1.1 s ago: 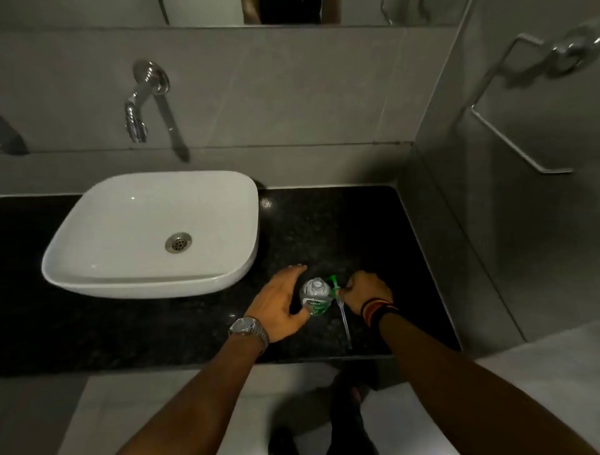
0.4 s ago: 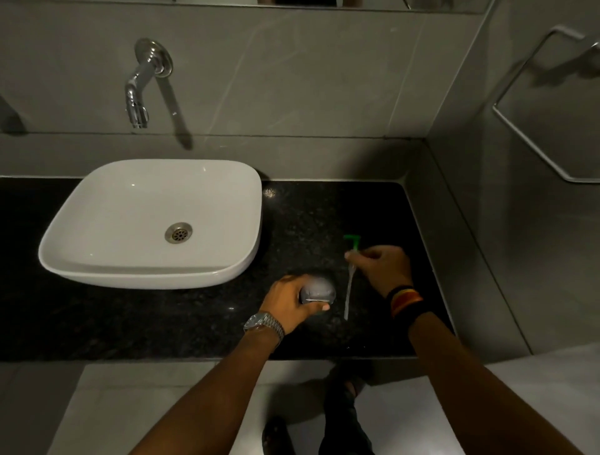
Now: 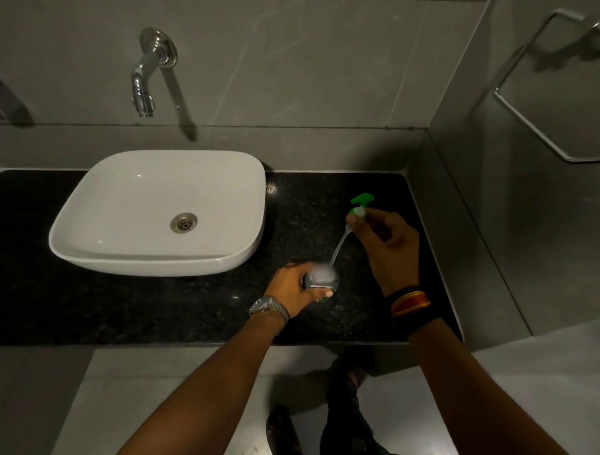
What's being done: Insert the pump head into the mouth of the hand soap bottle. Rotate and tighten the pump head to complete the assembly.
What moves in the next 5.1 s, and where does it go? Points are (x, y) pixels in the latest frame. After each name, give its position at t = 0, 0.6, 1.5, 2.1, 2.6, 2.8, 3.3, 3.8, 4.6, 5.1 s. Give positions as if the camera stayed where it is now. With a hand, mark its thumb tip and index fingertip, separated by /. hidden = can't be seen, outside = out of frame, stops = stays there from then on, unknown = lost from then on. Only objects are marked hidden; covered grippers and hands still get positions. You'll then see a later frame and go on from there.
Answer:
green pump head with tube: (356, 216) (343, 230) (325, 263) (327, 264) (322, 267) (322, 266) stops
right hand: (353, 219)/(359, 212) (340, 235)/(346, 225) (313, 277)/(327, 257) (313, 273)/(330, 263) (318, 276)/(329, 269) (318, 278)/(326, 259) (317, 273)/(332, 268) (316, 278)/(334, 264) (319, 280)/(326, 258) (316, 276)/(332, 266)

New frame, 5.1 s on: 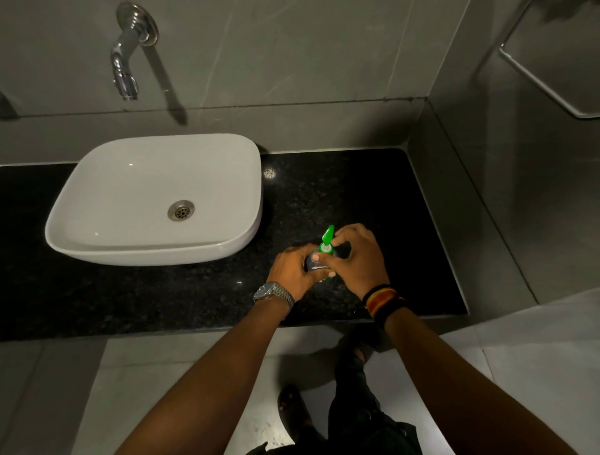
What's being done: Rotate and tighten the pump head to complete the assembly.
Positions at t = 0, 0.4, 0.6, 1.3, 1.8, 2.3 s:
left hand: (333, 270)/(326, 252) (330, 271)/(326, 253) (331, 270)/(325, 252) (330, 270)/(324, 253) (327, 268)/(317, 259) (333, 269)/(315, 262)
right hand: (317, 256)/(333, 246) (313, 257)/(335, 241) (320, 259)/(327, 241) (323, 259)/(324, 239) (318, 256)/(328, 243) (314, 242)/(330, 243)

